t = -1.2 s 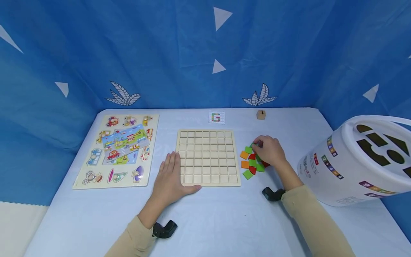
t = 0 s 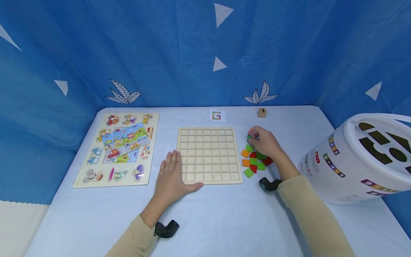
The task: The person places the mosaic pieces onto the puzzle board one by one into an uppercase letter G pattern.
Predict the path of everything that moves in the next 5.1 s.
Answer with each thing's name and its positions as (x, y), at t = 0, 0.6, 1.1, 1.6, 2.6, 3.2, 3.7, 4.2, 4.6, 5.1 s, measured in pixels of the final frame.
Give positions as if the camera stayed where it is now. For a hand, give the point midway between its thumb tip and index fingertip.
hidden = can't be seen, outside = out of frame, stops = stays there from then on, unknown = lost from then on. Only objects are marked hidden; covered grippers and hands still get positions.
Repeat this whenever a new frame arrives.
dark green quarter-circle tile: (250, 138) (221, 135) (213, 137) stops
orange square tile: hidden (260, 149) (260, 149) (260, 149) (261, 149) (259, 148) (236, 137) (208, 137) stops
right hand: (248, 138) (220, 135) (212, 137) (213, 139) (259, 149) (259, 148) (234, 136) (206, 136) (205, 137) (212, 136)

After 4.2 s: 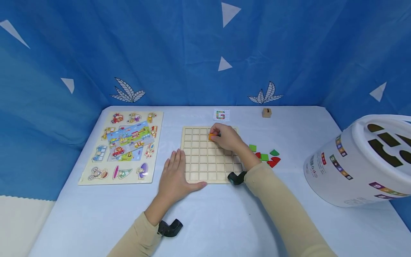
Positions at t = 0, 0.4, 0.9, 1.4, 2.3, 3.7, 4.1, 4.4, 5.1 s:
light green square tile: (253, 148) (253, 148) hidden hidden (235, 138) (203, 137) stops
right hand: (210, 136) (209, 137) (216, 136) (249, 145) (234, 137) (201, 138) (201, 137) (207, 137) (268, 148)

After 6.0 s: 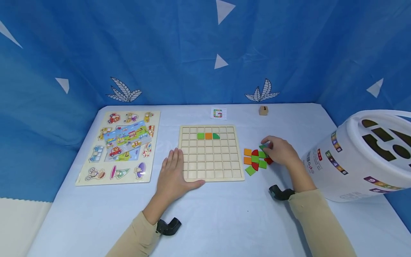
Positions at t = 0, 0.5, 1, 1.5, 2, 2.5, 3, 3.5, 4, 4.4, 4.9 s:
dark green quarter-circle tile: (263, 148) (262, 144) (262, 143) (261, 144) (255, 138) (220, 132) (198, 134) (193, 135) stops
right hand: (264, 148) (263, 146) (261, 145) (261, 144) (255, 139) (221, 133) (197, 135) (192, 136) (193, 136) (209, 131) (248, 145)

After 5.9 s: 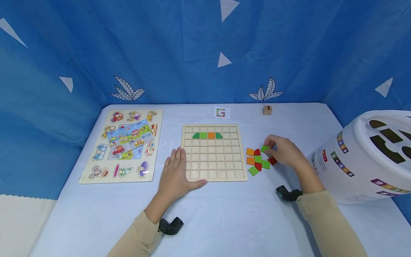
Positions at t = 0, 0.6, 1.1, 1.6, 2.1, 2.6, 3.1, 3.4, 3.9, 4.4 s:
light green square tile: (265, 148) (233, 137) (204, 139) (195, 141) stops
orange square tile: (250, 152) (250, 152) (250, 152) (250, 152) (250, 152) (250, 152) (250, 152) (250, 151) (241, 145) (216, 144)
right hand: (265, 150) (233, 137) (203, 139) (194, 141) (199, 145) (231, 146) (249, 152) (249, 154) (239, 145) (214, 145)

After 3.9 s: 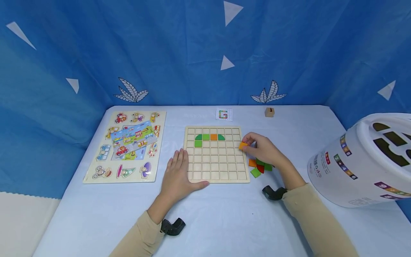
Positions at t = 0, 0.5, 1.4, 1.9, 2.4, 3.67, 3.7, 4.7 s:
orange square tile: (243, 146) (218, 146) (199, 150) stops
right hand: (241, 146) (216, 146) (197, 150) (196, 151) (209, 151) (261, 164) (261, 164) (268, 170)

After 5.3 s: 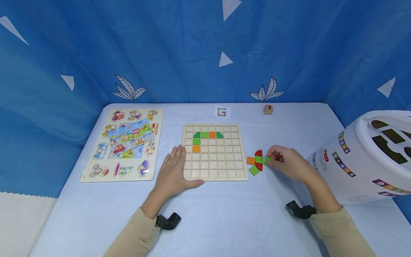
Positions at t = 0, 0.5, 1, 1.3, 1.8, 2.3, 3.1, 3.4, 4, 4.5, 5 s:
light green square tile: (268, 161) (235, 151) (202, 153) (196, 154) stops
red quarter-circle tile: (259, 153) (259, 153) (259, 153) (259, 153) (259, 153) (259, 153) (258, 153) (258, 152) (256, 148) (251, 146) (226, 148)
right hand: (267, 162) (234, 150) (201, 153) (194, 154) (194, 157) (197, 158) (258, 152) (261, 153) (256, 150) (250, 147) (222, 149)

